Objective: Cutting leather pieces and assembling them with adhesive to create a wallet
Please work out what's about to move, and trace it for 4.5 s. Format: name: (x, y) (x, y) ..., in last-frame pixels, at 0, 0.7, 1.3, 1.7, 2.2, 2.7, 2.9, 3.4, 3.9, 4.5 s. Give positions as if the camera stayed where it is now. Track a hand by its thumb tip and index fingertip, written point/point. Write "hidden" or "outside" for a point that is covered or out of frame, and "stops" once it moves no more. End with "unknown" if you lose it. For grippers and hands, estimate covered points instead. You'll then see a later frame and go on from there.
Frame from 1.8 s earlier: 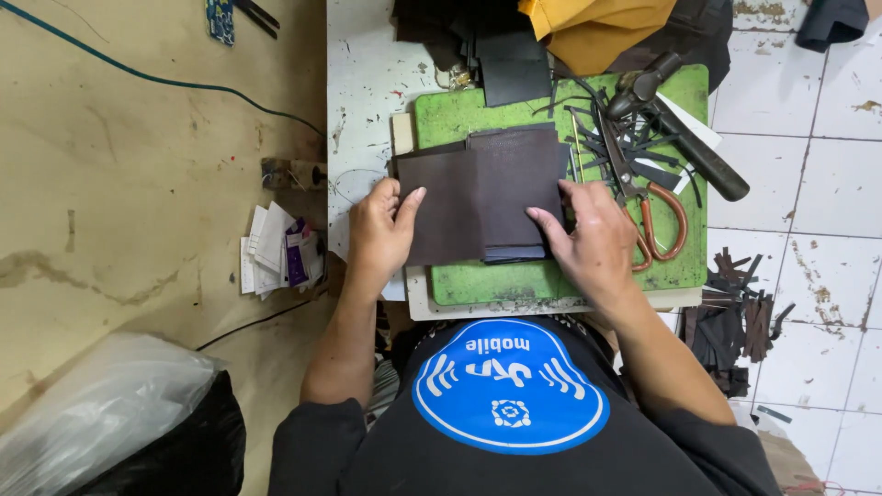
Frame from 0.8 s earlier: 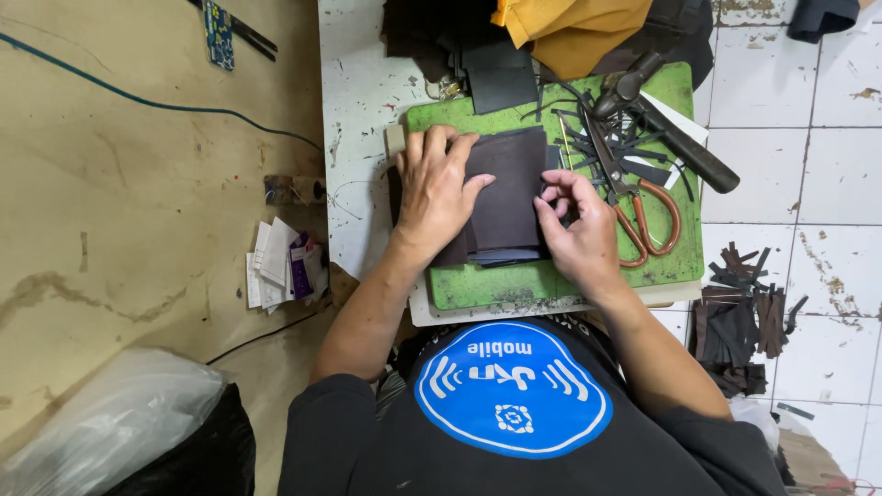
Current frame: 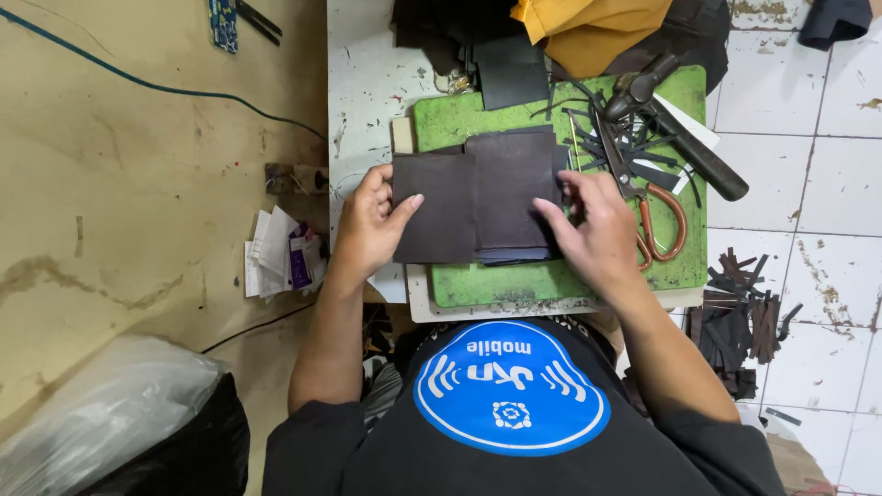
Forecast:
stack of dark brown leather pieces: (434, 208) (421, 183) (431, 205) (424, 208) (424, 208) (435, 206) (436, 205) (434, 206) (414, 205) (477, 214)
dark brown leather piece: (515, 187) (517, 208) (431, 203) (429, 205) hidden hidden hidden hidden hidden hidden
dark brown leather piece: hidden hidden (516, 186) (511, 193) (478, 220) (435, 206) (436, 205) (437, 206) (420, 206) hidden
glossy brown leather piece: hidden hidden hidden hidden hidden (514, 188) (515, 189) (532, 199) (532, 207) (495, 214)
left hand: (410, 201)/(397, 176) (509, 216)/(500, 176) (429, 194)/(391, 156) (486, 186)/(464, 143) (436, 192)/(432, 187) (411, 186)/(386, 170) (436, 194)/(385, 155) (438, 200)/(376, 154) (405, 191)/(403, 189) (478, 205)/(469, 187)
right hand: (541, 200)/(563, 175) (548, 247)/(551, 247) (539, 200)/(564, 174) (547, 197)/(557, 182) (581, 207)/(580, 206) (534, 186)/(552, 178) (534, 188)/(548, 176) (582, 200)/(606, 183) (571, 208)/(599, 195) (538, 221)/(559, 198)

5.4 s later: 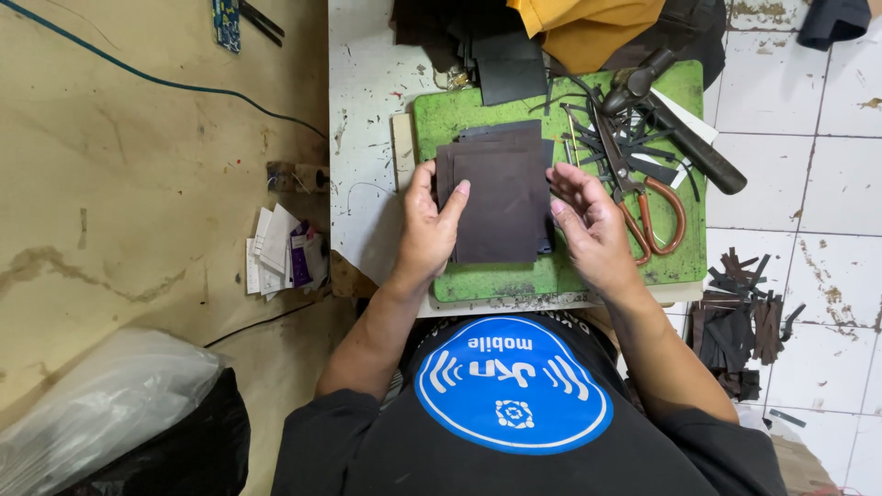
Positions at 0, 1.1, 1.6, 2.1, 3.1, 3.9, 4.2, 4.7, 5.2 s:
stack of dark brown leather pieces: (492, 200) (460, 209) (470, 206) (463, 209) (445, 231) (453, 232) (436, 228) stops
steel ruler: hidden (549, 214) (534, 209) (536, 151) (488, 154) (500, 153) stops
scissors with orange-brown handles: (628, 185) (628, 185) (628, 185) (628, 185) (628, 185) (576, 212) (536, 215) stops
dark ball-peen hammer: (678, 130) (678, 130) (678, 130) (678, 130) (678, 130) (678, 130) (678, 130) (671, 106) (500, 169)
left hand: (464, 181)/(454, 161) (445, 181)/(438, 154) (469, 172)/(456, 148) (466, 176)/(453, 151) (450, 204)/(452, 166) (511, 188)/(505, 143) (538, 211)/(536, 171) (579, 203)/(579, 173) (505, 152)/(500, 140)
right hand: (553, 206)/(559, 164) (661, 326)/(652, 288) (545, 231)/(558, 220) (548, 167)/(549, 138) (530, 190)/(520, 170) (572, 238)/(581, 205) (625, 180)/(634, 159) (704, 132)/(709, 122) (505, 212)/(505, 172)

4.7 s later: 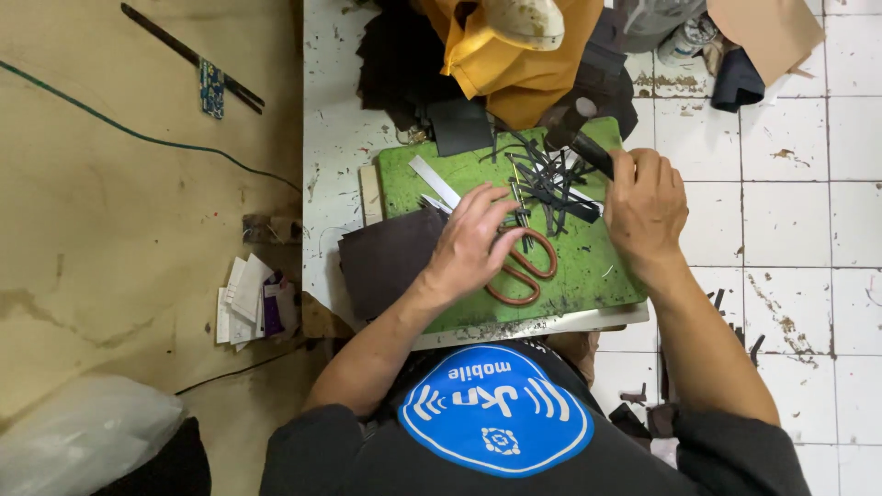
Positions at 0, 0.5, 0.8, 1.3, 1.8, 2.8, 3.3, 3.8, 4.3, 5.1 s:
dark ball-peen hammer: (590, 149) (450, 202) (342, 121) (341, 117) (337, 133) stops
bunch of black leather offcut strips: (551, 182) (551, 182) (551, 182) (540, 172) (568, 158) (557, 147) (526, 149) (539, 155) (648, 219) (566, 187)
left hand: (521, 230)/(519, 205) (452, 187)/(448, 179) (353, 120)/(330, 101) (362, 126)/(342, 99) (513, 223)/(506, 210) (498, 168)/(490, 160) (494, 172)/(493, 168) (517, 154)/(521, 153) (504, 223)/(510, 219) (518, 220)/(529, 218)
right hand: (619, 168)/(621, 161) (456, 239)/(453, 204) (492, 214)/(499, 183) (536, 197)/(544, 153) (568, 163)/(565, 153) (545, 155)/(543, 143) (520, 171)/(534, 158) (522, 173)/(521, 164) (612, 221)/(618, 230) (566, 198)/(574, 182)

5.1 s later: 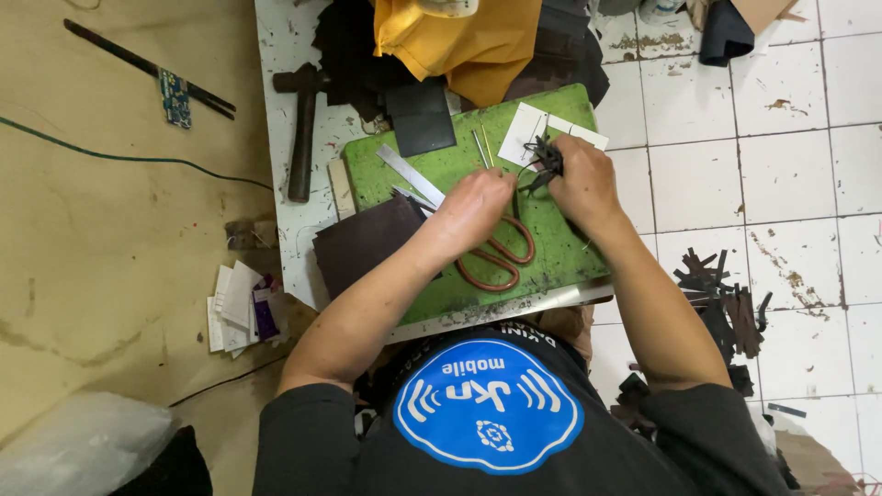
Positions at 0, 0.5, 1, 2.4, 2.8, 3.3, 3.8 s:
bunch of black leather offcut strips: (544, 160) (699, 191) hidden hidden hidden hidden hidden
left hand: (496, 199)/(507, 196) (503, 189)/(499, 203) (495, 166)/(499, 168) (546, 162)/(556, 148) (536, 165)/(548, 148) (551, 160)/(559, 152) (537, 163)/(544, 160)
right hand: (545, 171)/(552, 154) (675, 180)/(682, 187) (598, 209)/(601, 202) (570, 197)/(577, 183) (611, 202)/(611, 195) (594, 193)/(596, 182) (625, 198)/(620, 187)

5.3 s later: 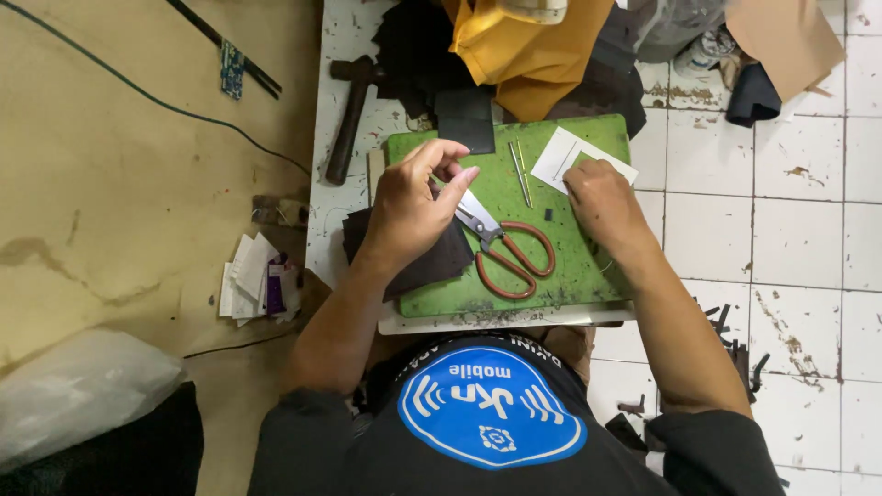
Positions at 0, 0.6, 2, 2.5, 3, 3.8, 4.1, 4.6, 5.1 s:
stack of dark brown leather pieces: (411, 251) (410, 246) (468, 222) (471, 221) (469, 223) (408, 208) (406, 201) (457, 183) (462, 152)
gold pen refill: (524, 172) (524, 172) (524, 172) (524, 172) (524, 172) (523, 148) (515, 144) (549, 167) (495, 216)
silver pen refill: (518, 172) (518, 172) (518, 172) (518, 172) (518, 172) (521, 148) (515, 142) (548, 138) (548, 138)
cream work lamp head: (532, 10) hidden (536, 16) (527, 27) (519, 39) stops
left hand: (473, 173)/(464, 156) (435, 249)/(410, 192) (499, 220)/(482, 189) (504, 219)/(488, 189) (496, 221)/(479, 192) (432, 201)/(420, 174) (430, 197)/(421, 171) (486, 178)/(478, 146) (468, 168)/(453, 112)
right hand: (574, 186)/(572, 185) (605, 272)/(596, 257) (532, 34)/outside unknown

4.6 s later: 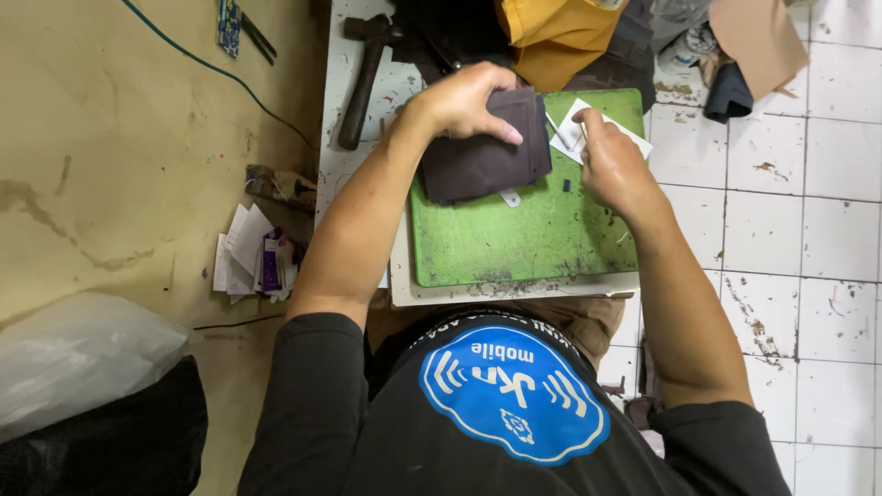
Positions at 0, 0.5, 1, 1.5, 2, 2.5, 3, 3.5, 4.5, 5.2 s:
stack of dark brown leather pieces: (485, 149) (491, 118) (487, 88) stops
brown leather rectangle: hidden hidden hidden hidden hidden (512, 158) (507, 174) (505, 187) (504, 186) (488, 210)
steel ruler: (509, 196) (500, 184) (515, 176) (516, 173) (556, 168) hidden hidden hidden (565, 138) (565, 138)
gold pen refill: (582, 134) (520, 185) (571, 185) (563, 177) (611, 165) (592, 146) hidden hidden (579, 182) (670, 146)
left hand: (519, 143)/(510, 110) (496, 134)/(487, 73) (471, 145)/(475, 111) (485, 141)/(484, 109) (484, 119)/(482, 110) (496, 122)/(498, 132) (463, 147)/(472, 162) (461, 189)/(466, 182) (455, 203)/(469, 189) (448, 209)/(440, 178)
right hand: (590, 156)/(579, 122) (505, 198)/(519, 185) (560, 206)/(572, 191) (553, 201)/(570, 192) (582, 169)/(597, 161) (561, 147)/(556, 149) (544, 170)/(544, 169) (539, 184)/(539, 184) (568, 190)/(564, 176) (647, 147)/(652, 150)

